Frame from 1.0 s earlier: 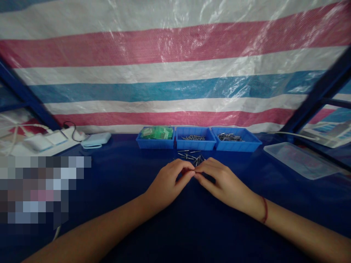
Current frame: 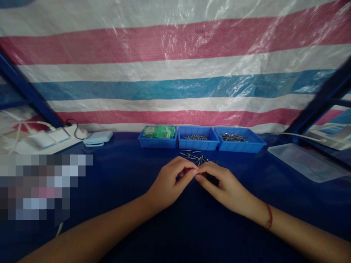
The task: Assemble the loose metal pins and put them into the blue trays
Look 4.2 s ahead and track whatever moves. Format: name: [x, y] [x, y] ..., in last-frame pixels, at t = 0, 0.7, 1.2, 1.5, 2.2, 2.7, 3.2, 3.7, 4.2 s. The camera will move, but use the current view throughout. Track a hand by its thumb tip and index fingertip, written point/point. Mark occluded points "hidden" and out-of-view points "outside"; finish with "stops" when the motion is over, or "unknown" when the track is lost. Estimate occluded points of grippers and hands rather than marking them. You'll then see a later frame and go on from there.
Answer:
thin metal pin: [197, 170] [203, 169] [234, 136] hidden hidden hidden hidden hidden hidden
thin metal pin: hidden hidden hidden hidden [188, 166] [193, 166] [195, 168] [196, 168] [200, 167]
left hand: [194, 171]/[199, 171] [194, 171]/[197, 167] [191, 172]/[197, 171] [182, 164]/[192, 157] [185, 164]/[185, 163] [194, 170]/[192, 160] [194, 167]/[195, 167] [194, 167]/[197, 166] [196, 169]/[198, 169]
right hand: [198, 177]/[194, 179] [203, 172]/[204, 174] [240, 134]/[240, 131] [223, 146]/[222, 139] [210, 162]/[205, 156] [200, 173]/[197, 176] [198, 174]/[195, 179] [199, 173]/[197, 175] [203, 170]/[203, 172]

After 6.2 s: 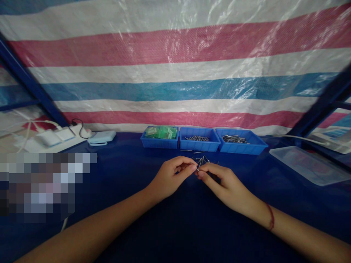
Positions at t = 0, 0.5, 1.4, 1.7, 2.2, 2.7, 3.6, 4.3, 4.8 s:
thin metal pin: [197, 169] [198, 169] [202, 170] [239, 128] hidden hidden hidden hidden hidden
thin metal pin: hidden hidden hidden hidden [186, 162] [195, 164] [200, 170] [196, 168] [231, 132]
left hand: [195, 167]/[198, 167] [195, 167]/[198, 166] [196, 168]/[199, 172] [189, 162]/[194, 159] [190, 165]/[189, 163] [191, 164]/[193, 167] [200, 175]/[202, 173] [196, 172]/[196, 168] [188, 164]/[191, 157]
right hand: [199, 173]/[197, 180] [200, 173]/[198, 177] [207, 172]/[208, 178] [247, 131]/[246, 134] [224, 147]/[224, 141] [204, 169]/[202, 163] [206, 172]/[204, 172] [208, 168]/[205, 169] [238, 138]/[235, 141]

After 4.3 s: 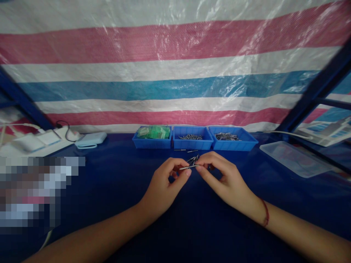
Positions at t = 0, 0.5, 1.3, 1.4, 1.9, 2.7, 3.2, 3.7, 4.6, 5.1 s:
thin metal pin: [189, 167] [223, 130] hidden hidden hidden hidden hidden hidden hidden hidden
thin metal pin: hidden [179, 163] [190, 166] [191, 166] [193, 168] [226, 135] hidden hidden hidden hidden
left hand: [188, 171]/[189, 168] [180, 164]/[183, 156] [187, 168]/[190, 167] [188, 169]/[192, 168] [191, 172]/[194, 174] [185, 167]/[187, 161] [186, 162]/[185, 160] [186, 160]/[186, 162] [192, 163]/[194, 164] [191, 162]/[195, 161]
right hand: [200, 168]/[197, 168] [229, 135]/[227, 138] [196, 170]/[191, 166] [196, 170]/[192, 168] [197, 170]/[193, 171] [232, 134]/[230, 137] [209, 151]/[207, 147] [196, 166]/[192, 162] [194, 170]/[187, 167] [195, 167]/[192, 166]

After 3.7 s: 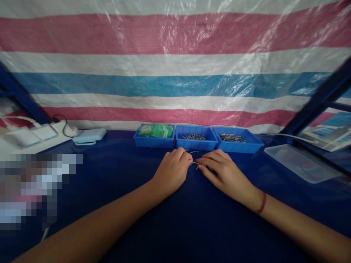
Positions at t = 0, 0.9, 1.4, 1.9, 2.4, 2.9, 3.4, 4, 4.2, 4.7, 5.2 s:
thin metal pin: [195, 163] [199, 165] [200, 165] [204, 157] hidden hidden hidden hidden hidden hidden hidden
thin metal pin: hidden hidden hidden hidden [200, 167] [195, 165] [195, 163] [197, 161] [200, 164] [200, 164] [205, 161]
left hand: [189, 161]/[189, 163] [197, 165]/[200, 167] [197, 164]/[201, 164] [195, 163]/[198, 158] [197, 173]/[198, 169] [199, 170]/[199, 165] [187, 160]/[187, 163] [198, 166]/[194, 153] [196, 163]/[195, 164] [196, 163]/[196, 166] [196, 163]/[198, 164]
right hand: [201, 168]/[195, 163] [199, 173]/[192, 169] [200, 170]/[196, 168] [213, 161]/[212, 159] [230, 140]/[229, 135] [209, 162]/[209, 166] [206, 165]/[206, 169] [204, 166]/[197, 163] [202, 168]/[196, 165] [201, 170]/[197, 171] [206, 164]/[204, 161]

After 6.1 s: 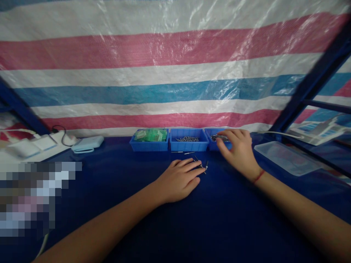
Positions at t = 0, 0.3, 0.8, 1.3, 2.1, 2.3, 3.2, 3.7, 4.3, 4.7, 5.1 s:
left hand: [199, 179]/[208, 171] [192, 173]/[195, 173] [187, 165]/[190, 166] [189, 167]/[187, 163] [185, 164]/[188, 164] [186, 164]/[189, 164] [189, 166]/[192, 167] [186, 170]/[191, 167] [186, 164]/[188, 166] [189, 167]/[191, 169] [190, 170]/[191, 171]
right hand: [218, 140]/[217, 136] [206, 153]/[202, 148] [196, 166]/[192, 165] [194, 170]/[190, 170] [192, 169]/[189, 172] [192, 169]/[189, 172] [199, 170]/[196, 169] [228, 135]/[228, 129] [193, 171]/[189, 168] [192, 170]/[193, 170] [193, 170]/[193, 170]

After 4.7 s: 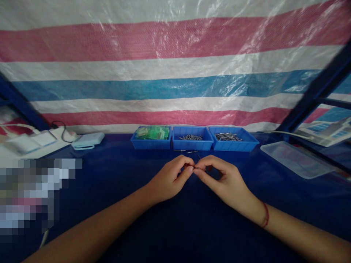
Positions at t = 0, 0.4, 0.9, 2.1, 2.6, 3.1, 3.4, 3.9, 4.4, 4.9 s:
thin metal pin: [194, 167] [194, 167] [194, 156] hidden hidden hidden hidden hidden hidden hidden
left hand: [193, 168]/[195, 169] [194, 171]/[196, 172] [193, 166]/[191, 161] [182, 160]/[183, 161] [183, 159]/[184, 162] [183, 159]/[183, 162] [183, 160]/[184, 162] [182, 158]/[184, 160] [189, 157]/[191, 157] [195, 165]/[199, 163]
right hand: [196, 170]/[198, 171] [198, 170]/[198, 171] [201, 160]/[198, 162] [208, 150]/[204, 136] [210, 144]/[206, 140] [209, 144]/[205, 141] [210, 144]/[207, 136] [216, 144]/[216, 140] [196, 170]/[195, 171] [200, 166]/[197, 167]

